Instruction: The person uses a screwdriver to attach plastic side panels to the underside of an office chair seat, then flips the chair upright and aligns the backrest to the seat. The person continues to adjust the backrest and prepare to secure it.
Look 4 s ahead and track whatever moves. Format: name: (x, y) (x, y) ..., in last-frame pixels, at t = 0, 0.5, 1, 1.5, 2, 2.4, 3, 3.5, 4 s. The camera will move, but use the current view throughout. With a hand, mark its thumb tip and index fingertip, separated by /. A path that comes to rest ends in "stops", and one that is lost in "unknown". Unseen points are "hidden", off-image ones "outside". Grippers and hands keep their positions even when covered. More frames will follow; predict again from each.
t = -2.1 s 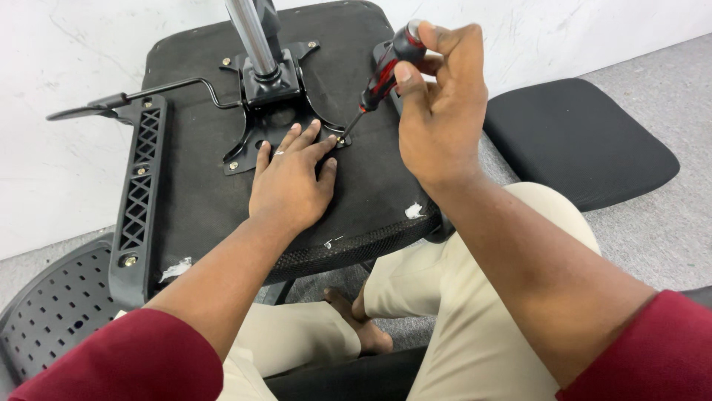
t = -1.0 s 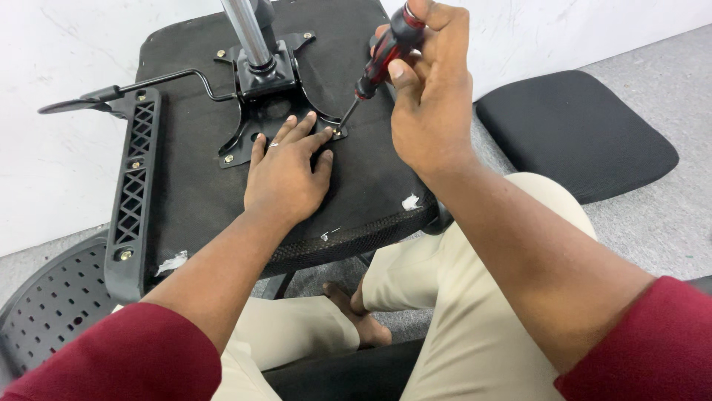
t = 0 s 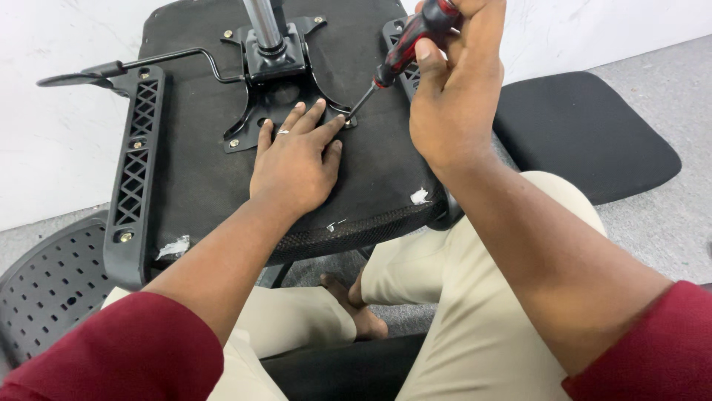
red and black screwdriver: (398, 57) (394, 59) (391, 59) (405, 57) (397, 60) (461, 71) (477, 155) (435, 203) (443, 128)
black office chair with armrests: (287, 118) (287, 118) (287, 118) (287, 118) (287, 118) (287, 118) (277, 132) (236, 137) (238, 141)
left hand: (337, 146)/(341, 117) (336, 145)/(341, 118) (336, 147)/(340, 118) (332, 146)/(335, 118) (331, 148)/(335, 118) (332, 157)/(332, 128) (308, 273)/(323, 192) (199, 270)/(192, 206) (240, 230)/(256, 192)
right hand: (422, 44)/(442, 13) (401, 40)/(441, 5) (403, 40)/(440, 7) (428, 39)/(460, 2) (402, 35)/outside (511, 24)/(528, 8) (438, 104)/(453, 117) (377, 157)/(389, 172) (452, 61)/(443, 71)

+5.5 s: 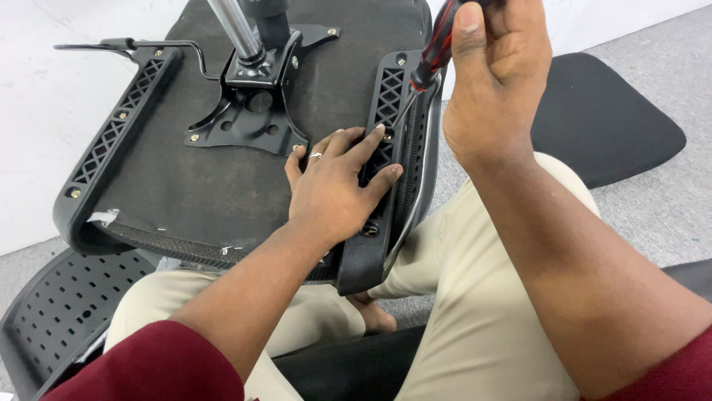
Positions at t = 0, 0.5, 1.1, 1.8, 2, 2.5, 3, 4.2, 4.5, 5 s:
red and black screwdriver: (431, 58) (432, 57) (424, 50) (406, 66) (407, 66) (411, 47) (407, 52) (424, 58) (429, 62) (421, 52)
left hand: (397, 172)/(380, 129) (399, 170)/(385, 131) (396, 154)/(389, 127) (412, 113)/(408, 105) (412, 113)/(401, 111) (413, 175)/(357, 108) (403, 186)/(365, 114) stops
right hand: (467, 11)/outside (467, 12)/outside (445, 0)/outside (396, 27)/outside (392, 25)/outside (431, 1)/outside (410, 11)/outside (424, 17)/outside (433, 20)/outside (432, 17)/outside

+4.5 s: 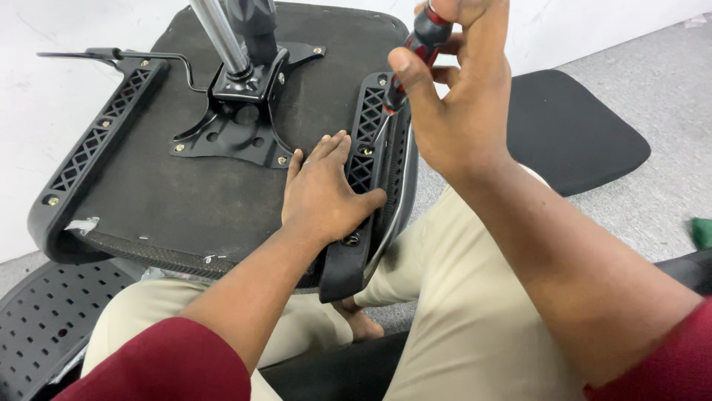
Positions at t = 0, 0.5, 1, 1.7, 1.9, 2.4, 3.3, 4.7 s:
red and black screwdriver: (397, 89) (389, 81) (392, 88) (431, 183) (410, 202) (409, 222) (417, 196) hidden
black office chair with armrests: (236, 143) (236, 143) (236, 143) (228, 154) (231, 155) (239, 151) (249, 155) (241, 143)
left hand: (378, 198)/(341, 133) (375, 200)/(341, 135) (376, 198)/(340, 135) (284, 211)/(273, 198) (212, 243)/(192, 224) (69, 199)/(29, 207) (112, 175)/(122, 211) (55, 186)/(82, 193)
right hand: (399, 53)/(437, 22) (398, 50)/(419, 9) (402, 49)/(436, 6) (424, 128)/(422, 145) (394, 150)/(395, 167) (400, 136)/(381, 174) (411, 138)/(382, 167) (429, 118)/(413, 129)

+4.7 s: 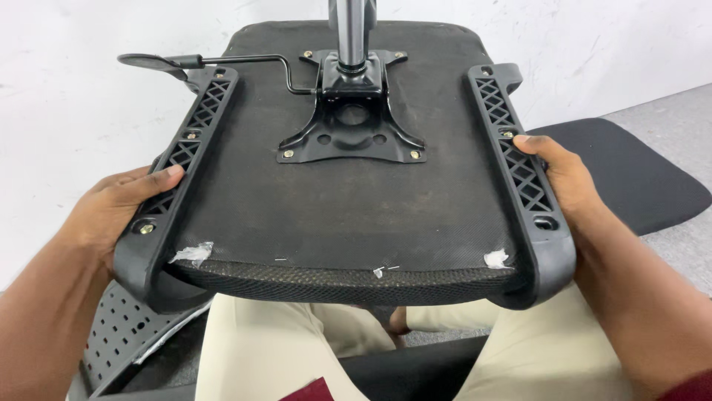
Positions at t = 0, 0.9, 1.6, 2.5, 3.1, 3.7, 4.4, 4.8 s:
black office chair with armrests: (352, 151) (509, 121) (562, 163) (599, 227) (571, 222) (528, 207) (513, 191) (499, 190)
left hand: (177, 175)/(187, 185) (300, 131)/(314, 144) (342, 152)/(347, 169) (388, 191)/(385, 216) (371, 183)/(396, 188) (354, 180)/(376, 188) (342, 168)/(367, 198) (338, 170)/(366, 194)
right hand: (521, 144)/(498, 155) outside outside outside outside/(708, 203) (667, 173)/(653, 185) (670, 169)/(656, 178) (655, 159)/(643, 167)

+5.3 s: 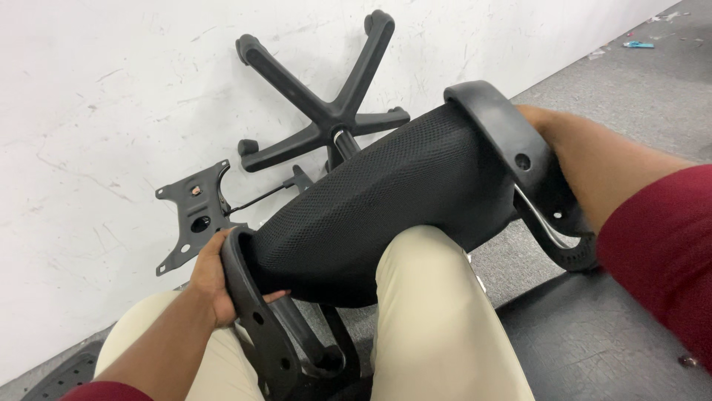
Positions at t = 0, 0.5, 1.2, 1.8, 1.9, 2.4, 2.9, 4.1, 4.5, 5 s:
red and black screwdriver: hidden hidden hidden (270, 239) (257, 258) (260, 265) (262, 273) (520, 228) (522, 217) (548, 246)
black office chair with armrests: (378, 206) (376, 210) (372, 207) (369, 214) (371, 209) (364, 215) (372, 215) (379, 210) (374, 216) (362, 216)
wheeled chair base with metal mounting plate: (200, 224) (200, 224) (200, 224) (202, 227) (201, 229) (186, 252) (142, 267) (152, 257) stops
left hand: (230, 228)/(266, 240) (232, 233)/(264, 246) (264, 236)/(258, 247) (160, 262)/(182, 267) (157, 261)/(180, 265) (152, 297)/(165, 292) (106, 313)/(114, 321) (315, 322)/(277, 309) (315, 316)/(279, 313) (302, 309)/(290, 307)
right hand: (481, 124)/(478, 128) (467, 126)/(463, 131) (465, 106)/(469, 105) (260, 257)/(275, 237) (249, 277)/(266, 262) (246, 300)/(237, 286) (253, 287)/(250, 267) (562, 176)/(560, 191) (555, 181)/(553, 190) (567, 179)/(567, 190)

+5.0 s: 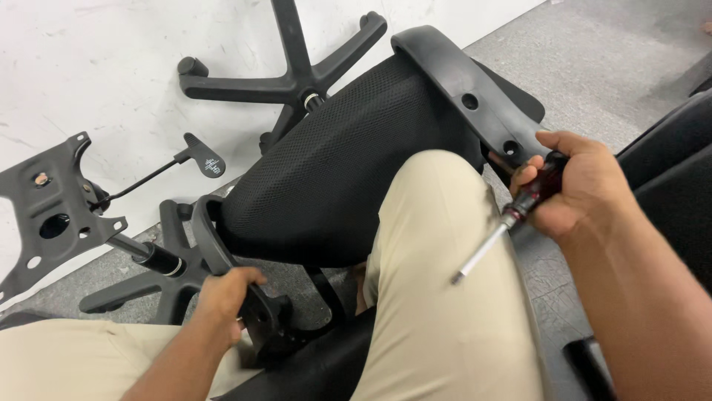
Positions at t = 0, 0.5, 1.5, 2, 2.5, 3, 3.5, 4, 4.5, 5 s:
red and black screwdriver: (521, 207) (579, 174) (573, 150) (671, 93) (647, 113) (619, 175) (596, 226) (577, 269) hidden hidden
black office chair with armrests: (334, 173) (348, 174) (343, 181) (335, 157) (380, 160) (379, 146) (379, 142) (395, 135) (423, 106) (441, 84)
left hand: (263, 274)/(248, 273) (185, 216)/(226, 234) (193, 225)/(226, 232) (124, 165)/(180, 166) (234, 167)/(234, 183) (273, 237)/(253, 236) (261, 263)/(246, 240) (236, 241)/(210, 199) (277, 257)/(213, 219) (277, 150)/(218, 124)
right hand: (546, 140)/(543, 152) (535, 86)/(538, 110) (485, 67)/(489, 112) outside/(549, 33) (500, 4)/(537, 53) outside/(545, 18) (453, 98)/(488, 94) (497, 183)/(523, 195) (467, 216)/(484, 221) (446, 212)/(462, 213)

